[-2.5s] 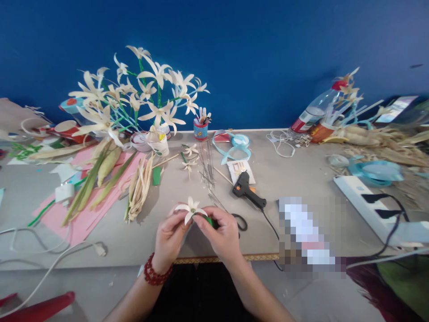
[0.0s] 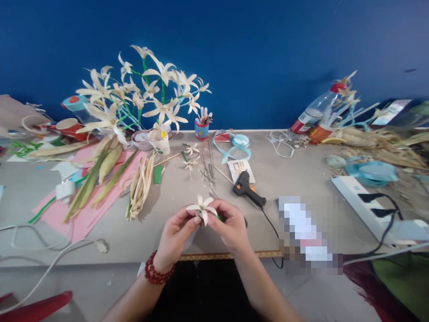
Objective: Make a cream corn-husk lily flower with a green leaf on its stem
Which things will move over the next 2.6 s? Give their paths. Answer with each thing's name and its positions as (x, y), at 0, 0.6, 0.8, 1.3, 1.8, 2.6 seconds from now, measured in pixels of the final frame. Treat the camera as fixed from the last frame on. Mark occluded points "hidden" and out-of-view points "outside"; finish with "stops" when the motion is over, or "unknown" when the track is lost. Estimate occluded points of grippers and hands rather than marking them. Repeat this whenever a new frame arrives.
green floral tape: (220, 217) (214, 216) (212, 225) (217, 215) (220, 218) (218, 221)

